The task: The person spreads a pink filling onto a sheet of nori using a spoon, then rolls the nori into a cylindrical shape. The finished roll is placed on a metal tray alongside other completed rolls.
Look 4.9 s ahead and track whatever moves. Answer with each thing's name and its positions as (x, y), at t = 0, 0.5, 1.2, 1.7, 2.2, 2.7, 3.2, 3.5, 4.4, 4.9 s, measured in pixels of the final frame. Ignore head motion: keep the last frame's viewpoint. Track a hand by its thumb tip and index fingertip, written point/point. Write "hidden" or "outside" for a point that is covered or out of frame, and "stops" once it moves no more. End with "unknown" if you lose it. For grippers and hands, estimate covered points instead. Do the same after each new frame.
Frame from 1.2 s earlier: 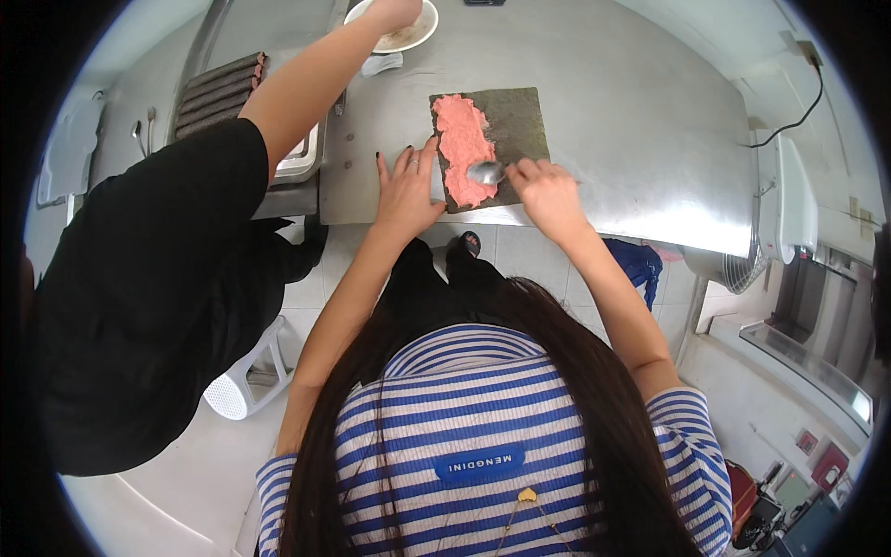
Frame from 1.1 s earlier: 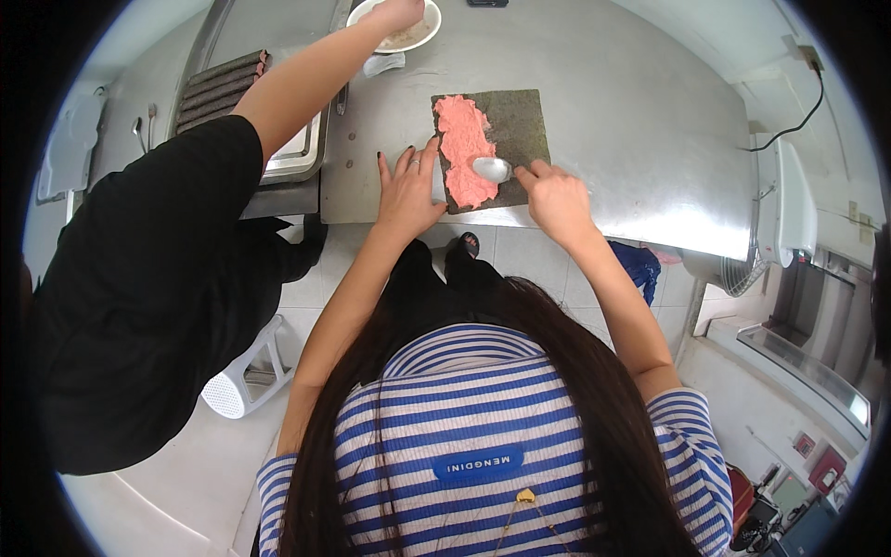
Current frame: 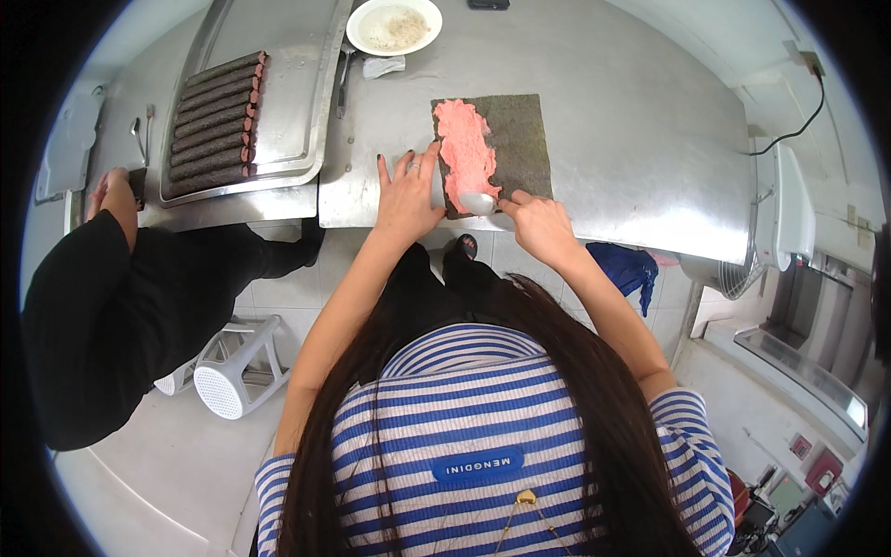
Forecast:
metal spoon: (491, 205) (481, 147) (497, 103) (478, 109) (486, 111) (479, 114) (513, 105) (484, 135) (517, 106) (501, 155)
left hand: (439, 208)/(434, 142) (439, 209)/(435, 143) (438, 209)/(441, 153) (432, 165)/(434, 119) (436, 160)/(437, 122) (435, 161)/(437, 122) (435, 162)/(436, 122) (434, 162)/(437, 122) stops
right hand: (521, 216)/(508, 206) (507, 156)/(495, 145) (523, 113)/(507, 105) (492, 115)/(495, 115) (496, 120)/(502, 122) (503, 115)/(503, 115) (523, 109)/(522, 109) (504, 146)/(495, 142) (536, 113)/(525, 107) (521, 162)/(511, 162)

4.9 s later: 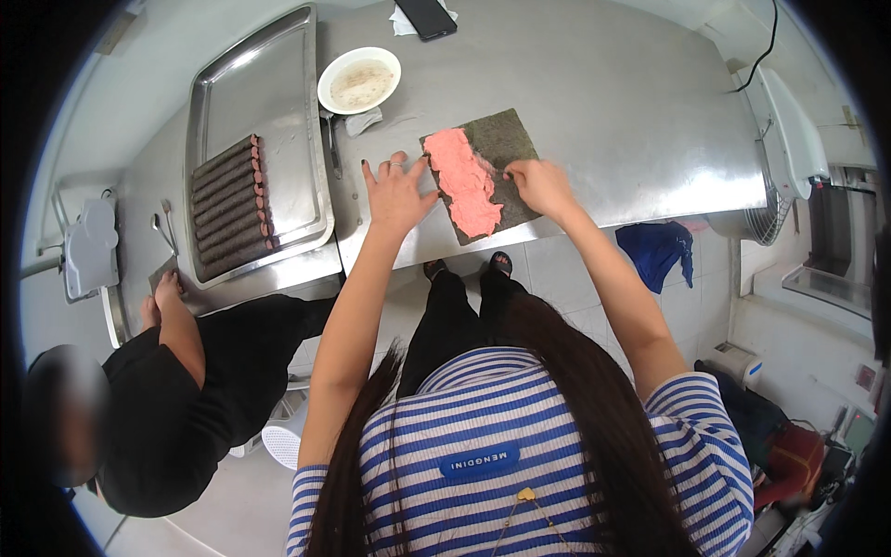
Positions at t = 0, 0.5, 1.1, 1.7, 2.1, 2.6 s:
metal spoon: (496, 171) (530, 185) (508, 204) (495, 182) (508, 219) (482, 155)
left hand: (431, 196)/(423, 160) (462, 205)/(452, 164) (561, 258)/(540, 206) stops
right hand: (516, 173)/(508, 175) (553, 198)/(539, 194) (529, 208)/(521, 206) (527, 189)/(511, 179) (537, 225)/(522, 214) (513, 158)/(494, 152)

